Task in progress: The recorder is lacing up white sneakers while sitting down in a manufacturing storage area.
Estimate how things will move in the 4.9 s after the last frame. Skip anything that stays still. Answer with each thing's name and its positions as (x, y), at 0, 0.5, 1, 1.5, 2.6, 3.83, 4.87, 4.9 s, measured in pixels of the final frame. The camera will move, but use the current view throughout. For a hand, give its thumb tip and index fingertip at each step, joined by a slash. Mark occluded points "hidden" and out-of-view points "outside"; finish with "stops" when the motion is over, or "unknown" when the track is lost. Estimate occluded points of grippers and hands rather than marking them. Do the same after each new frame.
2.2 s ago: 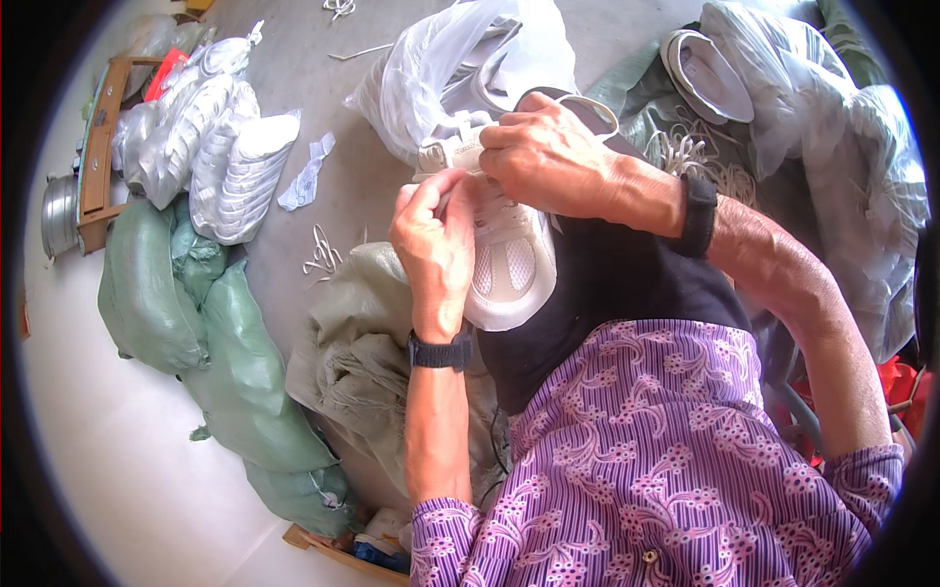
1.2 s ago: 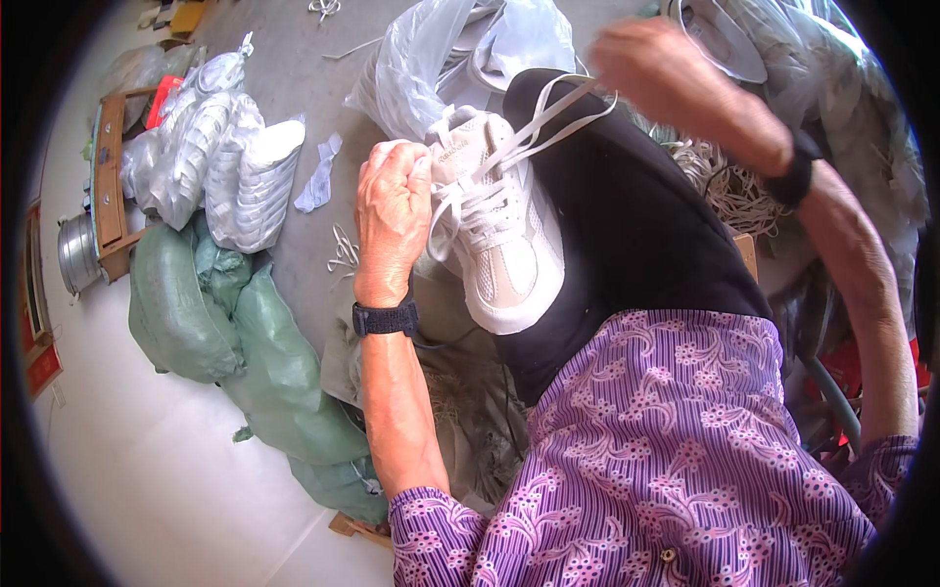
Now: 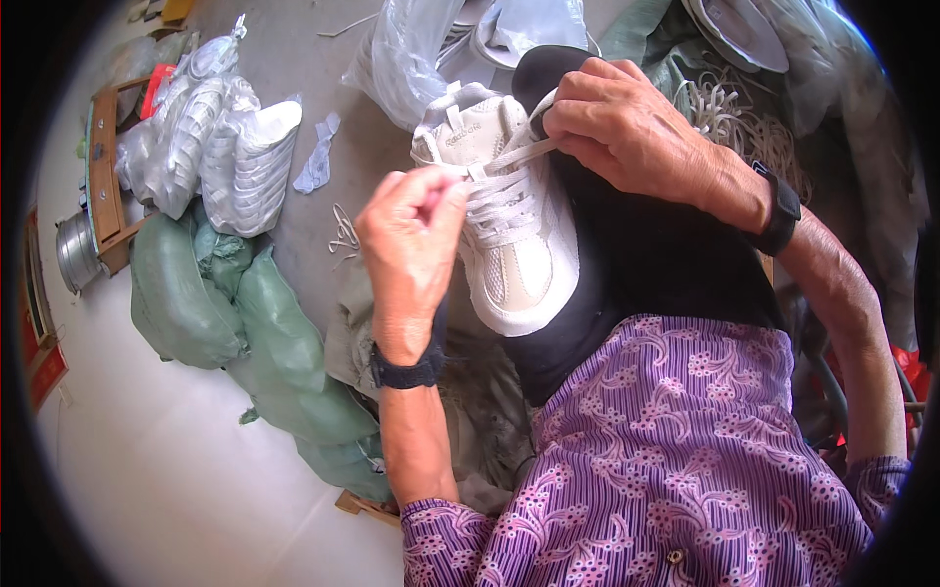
left hand: (458, 190)/(453, 178) (465, 183)/(461, 191) (459, 180)/(456, 171) (415, 184)/(414, 187) (455, 174)/(459, 177) (301, 222)/(301, 219) (461, 177)/(457, 162) (463, 178)/(459, 163)
right hand: (564, 142)/(557, 133) (569, 133)/(566, 128) (565, 129)/(559, 123) (566, 127)/(559, 119) (539, 154)/(528, 143) (692, 105)/(687, 96) (568, 206)/(572, 206) (571, 218)/(575, 219)

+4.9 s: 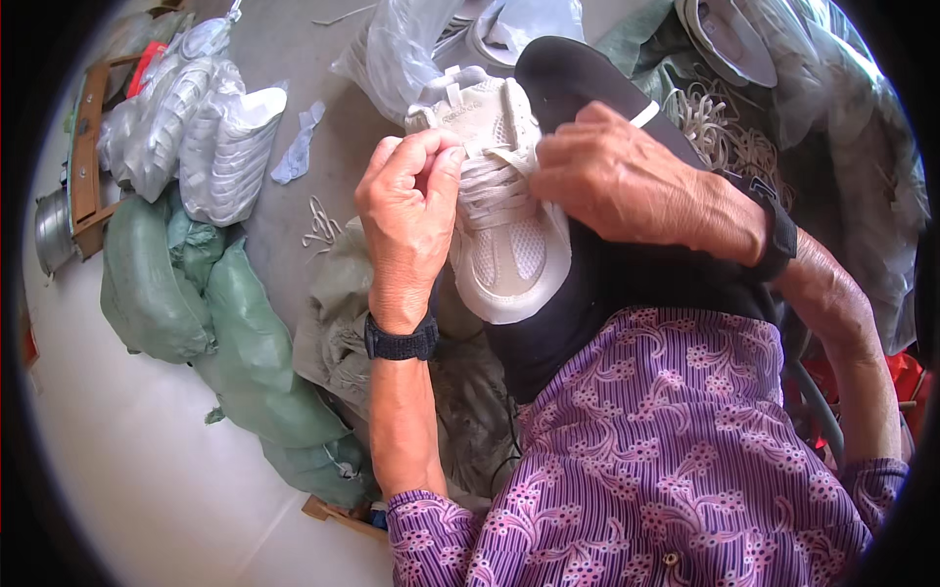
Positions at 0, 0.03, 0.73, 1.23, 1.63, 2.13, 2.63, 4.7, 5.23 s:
left hand: (451, 153)/(448, 138) (453, 154)/(451, 139) (436, 155)/(424, 136) (431, 157)/(419, 147) (432, 156)/(421, 148) (435, 156)/(425, 154) (442, 153)/(433, 154) (424, 148)/(416, 158) (424, 130)/(416, 136)
right hand: (560, 189)/(563, 189) (562, 201)/(566, 202) (503, 123)/(504, 118) (507, 129)/(505, 124) (513, 119)/(506, 110) (510, 121)/(500, 111) (522, 116)/(514, 105) (521, 125)/(509, 116) (535, 117)/(533, 104)

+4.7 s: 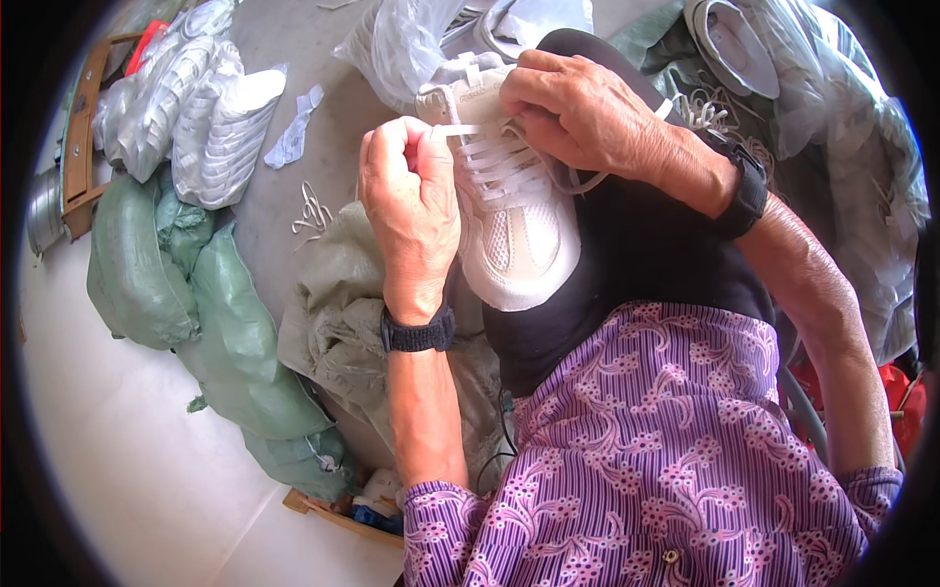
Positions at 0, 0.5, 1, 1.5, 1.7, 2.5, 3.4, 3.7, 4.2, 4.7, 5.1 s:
left hand: (433, 130)/(423, 141) (435, 112)/(426, 118) (462, 135)/(460, 118) (462, 135)/(453, 122) (459, 132)/(455, 116) (467, 118)/(460, 106) (425, 115)/(431, 128) (432, 120)/(440, 132) (434, 119)/(440, 131) (422, 142)/(427, 164) (304, 233)/(337, 268)
right hand: (533, 114)/(521, 105) (548, 108)/(546, 95) (523, 112)/(517, 97) (524, 106)/(519, 93) (520, 108)/(519, 97) (517, 106)/(520, 101) (519, 112)/(515, 106) (543, 152)/(525, 116) (556, 143)/(555, 133) (610, 105)/(613, 101) (633, 104)/(622, 87)

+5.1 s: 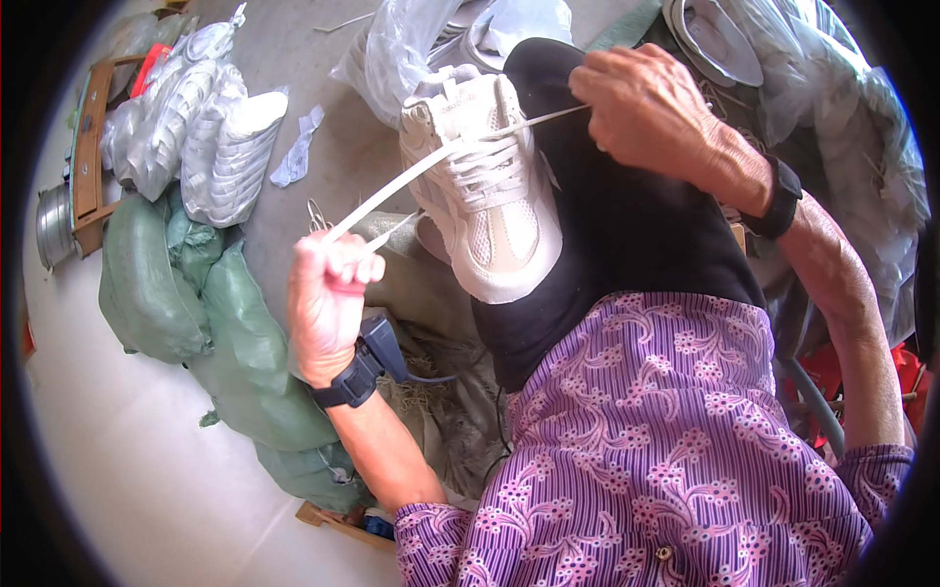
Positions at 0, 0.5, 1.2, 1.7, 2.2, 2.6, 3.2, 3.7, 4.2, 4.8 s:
white sneaker: (488, 188) (462, 201) (487, 180) (489, 185) stops
white shoelace: (479, 151) (451, 167) (476, 143) (480, 148) (481, 150) (482, 154) stops
left hand: (304, 241)/(334, 273) (202, 384)/(234, 389) (194, 424)/(200, 403) (257, 301)/(257, 276) (393, 218)/(394, 210) (401, 216)/(405, 219) (410, 210)/(414, 211) (416, 213)/(422, 220) (417, 211)/(425, 216) (412, 153)/(416, 154)
right hand: (606, 106)/(596, 92) (618, 63)/(612, 57) (769, 93)/(759, 89) (615, 52)/(601, 56) (572, 80)/(564, 61) (563, 87)/(562, 83) (547, 116)/(557, 110) (540, 103)/(546, 100) (532, 114)/(543, 108) (526, 117)/(539, 115)

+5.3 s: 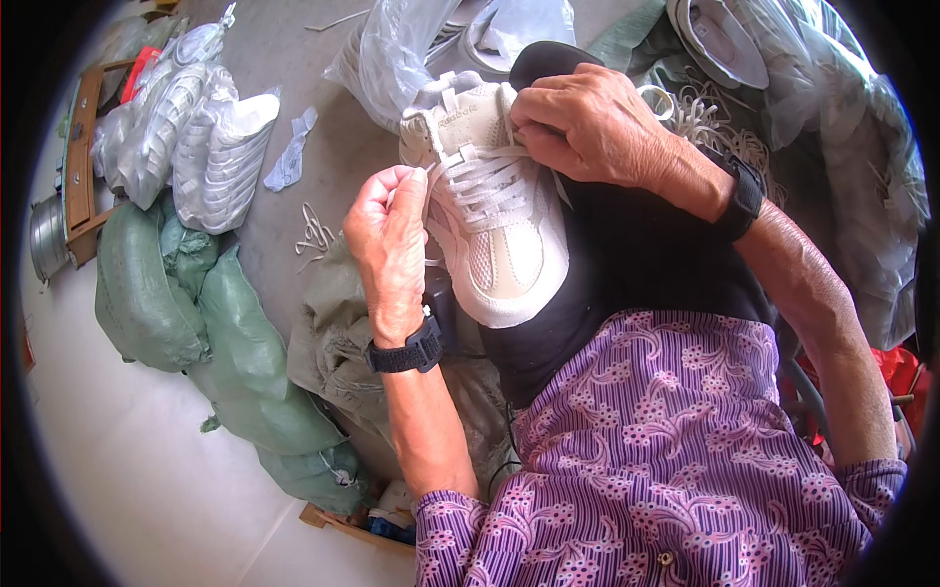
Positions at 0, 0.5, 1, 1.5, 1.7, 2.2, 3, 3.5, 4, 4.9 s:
white shoelace: (480, 172) (485, 170) (487, 167) (491, 163) (467, 177) (478, 171) (491, 163) (496, 167) (492, 180) (496, 159)
left hand: (415, 173)/(418, 176) (425, 155)/(423, 164) (434, 148)/(428, 157) (421, 212)/(410, 190) (585, 544)/(646, 487) outside outside (427, 192)/(430, 174) (423, 170)/(427, 166) (437, 170)/(423, 169)
right hand: (531, 130)/(543, 125) (536, 128)/(535, 118) (536, 123)/(539, 117) (543, 123)/(544, 112) (530, 129)/(531, 119) (533, 122)/(534, 111) (539, 121)/(541, 112) (527, 88)/(518, 77) (455, 139)/(444, 143) (498, 88)/(494, 87)

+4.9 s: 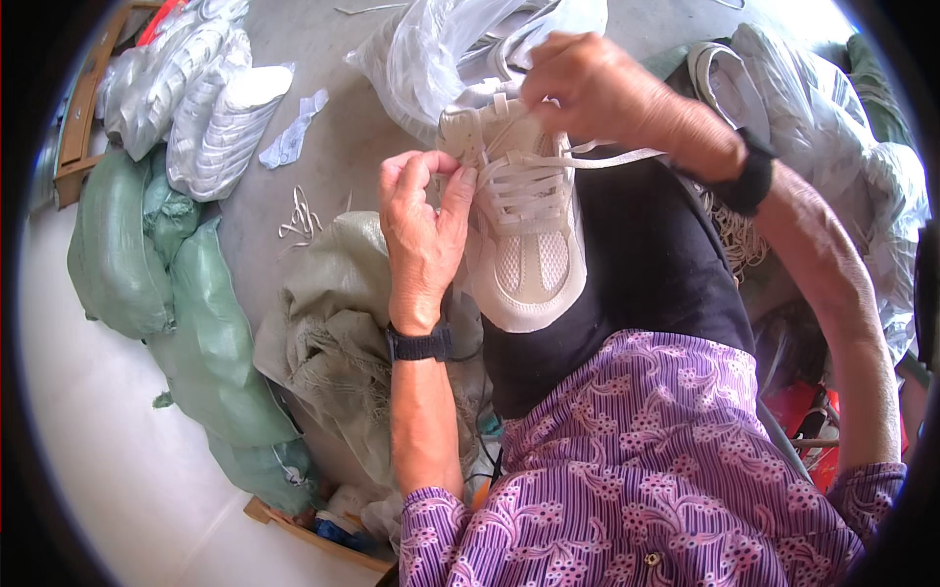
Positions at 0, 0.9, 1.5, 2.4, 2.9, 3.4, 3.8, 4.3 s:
white sneaker: (521, 213) (518, 210) (509, 216) (517, 208) (515, 212) (520, 194) (525, 213) (507, 233)
white shoelace: (524, 172) (519, 166) (508, 173) (532, 161) (541, 191) (588, 110) (591, 147) (573, 169)
left hand: (465, 172)/(449, 168) (341, 162)/(349, 125) (416, 174)/(412, 166) (506, 143)/(512, 139) (548, 151)/(548, 166) (579, 149)/(571, 154) (582, 177)/(574, 176) (575, 201)/(567, 191)
right hand: (541, 106)/(537, 103) (668, 66)/(674, 61) (709, 80)/(716, 76) (733, 78)/(732, 66) (586, 149)/(587, 145) (606, 137)/(604, 124) (594, 140)/(591, 135) (595, 57)/(587, 84)

